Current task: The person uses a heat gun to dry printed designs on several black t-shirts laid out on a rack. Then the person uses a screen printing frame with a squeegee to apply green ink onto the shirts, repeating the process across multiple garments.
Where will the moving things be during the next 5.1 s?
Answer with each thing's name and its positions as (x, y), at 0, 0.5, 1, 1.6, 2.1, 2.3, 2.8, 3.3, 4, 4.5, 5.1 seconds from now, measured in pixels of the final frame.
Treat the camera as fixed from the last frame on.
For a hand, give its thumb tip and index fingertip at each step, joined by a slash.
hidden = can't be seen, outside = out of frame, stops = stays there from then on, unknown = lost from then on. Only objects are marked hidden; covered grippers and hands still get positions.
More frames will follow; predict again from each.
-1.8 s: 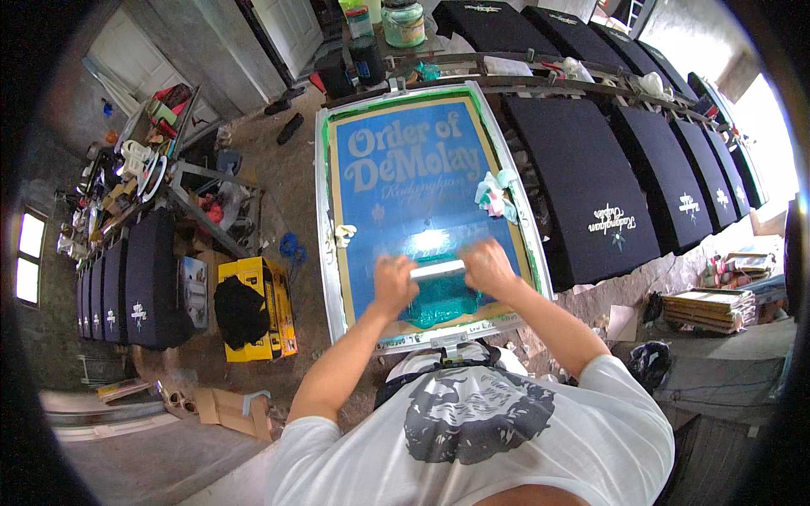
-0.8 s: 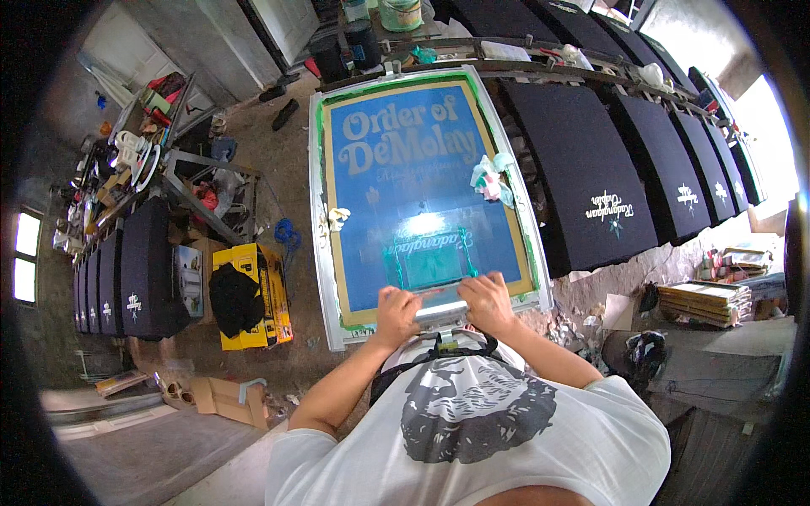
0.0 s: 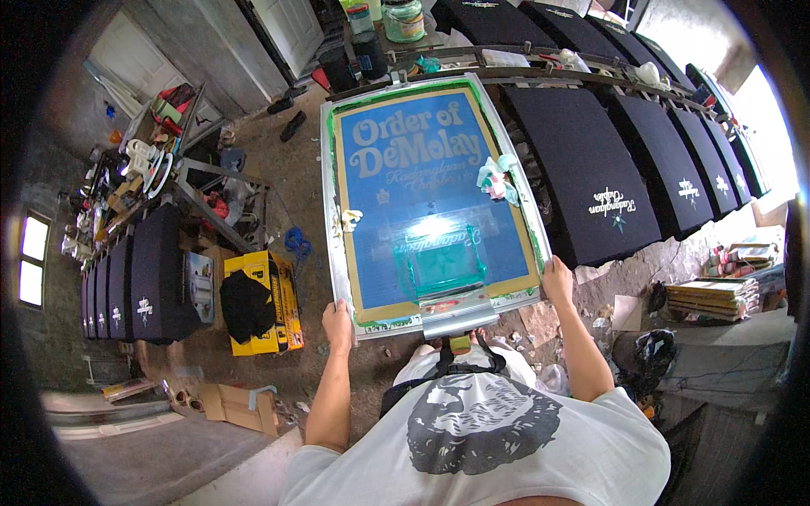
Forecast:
screen printing frame with blue mesh: (430, 202) (438, 188) (546, 172) (566, 177) (569, 176) (566, 176) (580, 171) stops
metal-handled squeegee: (457, 316) (457, 316) (457, 316) (457, 316) (457, 316) (457, 316) (565, 296) (552, 249) (538, 228) (536, 229) (548, 287)
left hand: (340, 299)/(343, 308) (340, 303)/(348, 310) (449, 282)/(455, 293) (480, 277)/(481, 286) (487, 272)/(484, 282) (489, 271)/(485, 282) (574, 292)/(580, 269) (572, 247)/(579, 232) (564, 221)/(570, 208) (564, 219)/(572, 206) (589, 276)/(591, 257)
right hand: (551, 262)/(553, 257) (565, 254)/(565, 249) (639, 240)/(636, 237) (644, 239)/(640, 237) (649, 234)/(643, 229) (645, 237)/(641, 233) (628, 283)/(619, 266) (607, 237)/(604, 227) (599, 217)/(593, 207) (603, 217)/(597, 208) (618, 264)/(614, 250)

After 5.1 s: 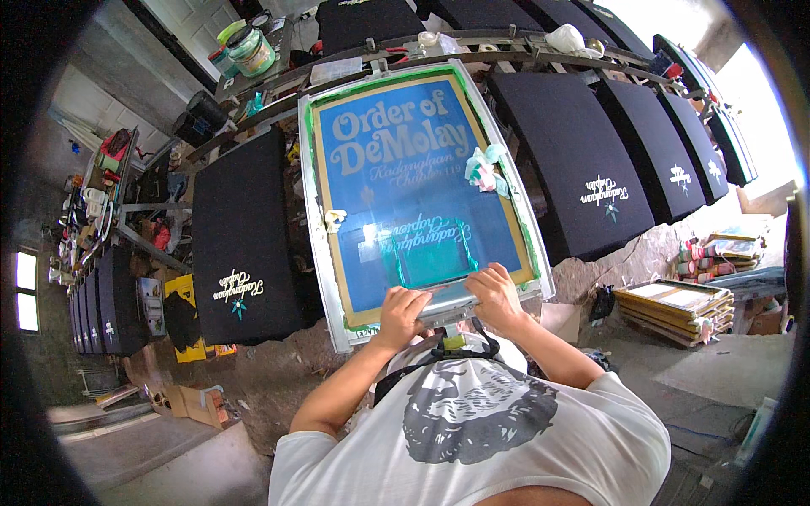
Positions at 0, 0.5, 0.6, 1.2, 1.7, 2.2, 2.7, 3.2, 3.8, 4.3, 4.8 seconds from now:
screen printing frame with blue mesh: (418, 196) (414, 198) (417, 197) (451, 171) (555, 168) (563, 167) (558, 163) (566, 164) stops
metal-handled squeegee: (448, 302) (456, 303) (456, 303) (456, 303) (456, 303) (456, 303) (456, 303) (530, 289) (536, 276) (522, 219) (536, 229)
left hand: (427, 317)/(428, 296) (324, 300)/(319, 299) (327, 296)/(335, 304) (350, 287)/(359, 299) (458, 274)/(464, 291) (475, 265)/(479, 279) (475, 268)/(473, 280) (522, 267)/(516, 251) (579, 270)/(583, 255) (553, 214)/(560, 205) (558, 230)/(562, 221)
right hand: (479, 302)/(469, 286) (537, 260)/(543, 239) (542, 250)/(547, 239) (579, 237)/(578, 230) (638, 232)/(635, 226) (639, 229)/(634, 222) (635, 226)/(631, 221) (618, 271)/(611, 250) (613, 255)/(610, 247) (594, 209)/(587, 200) (599, 217)/(594, 214)

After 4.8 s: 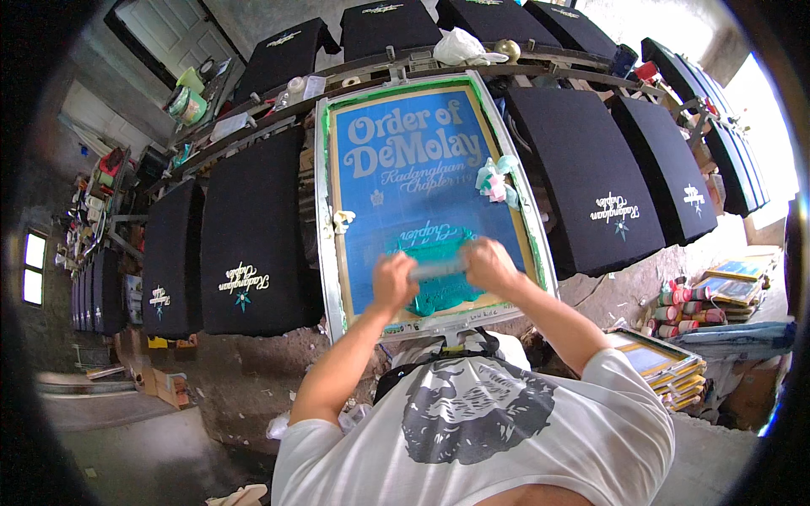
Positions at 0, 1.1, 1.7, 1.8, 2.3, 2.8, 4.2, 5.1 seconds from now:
screen printing frame with blue mesh: (425, 201) (425, 201) (425, 201) (424, 206) (423, 200) (493, 161) (576, 181) (578, 181)
metal-handled squeegee: (438, 268) (439, 299) (449, 319) (449, 319) (449, 319) (449, 319) (449, 319) (578, 300)
left hand: (409, 279)/(413, 269) (427, 311)/(416, 295) (337, 313)/(328, 294) (327, 306)/(322, 301) (324, 300)/(332, 310) (382, 274)/(390, 281) (484, 282)/(485, 295) (576, 314)/(585, 288)
right hand: (474, 265)/(467, 261) (472, 301)/(465, 288) (521, 295)/(518, 268) (545, 274)/(551, 251) (557, 264)/(555, 262) (614, 243)/(610, 239) (649, 249)/(644, 246) (620, 299)/(614, 278)

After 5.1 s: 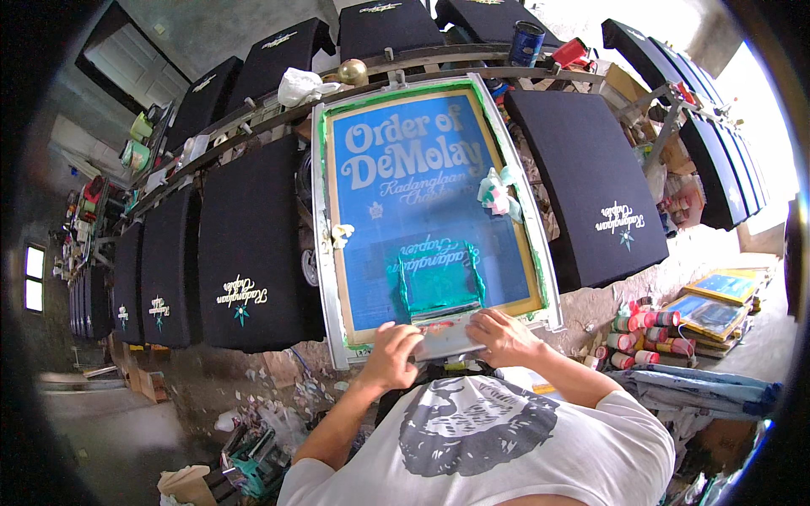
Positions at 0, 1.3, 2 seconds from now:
metal-handled squeegee: (447, 339) (422, 285) (454, 293)
left hand: (409, 362)/(420, 337) (394, 299)/(399, 287) (423, 295)/(432, 287)
right hand: (484, 349)/(470, 327) (450, 280)/(443, 274) (487, 298)/(479, 286)

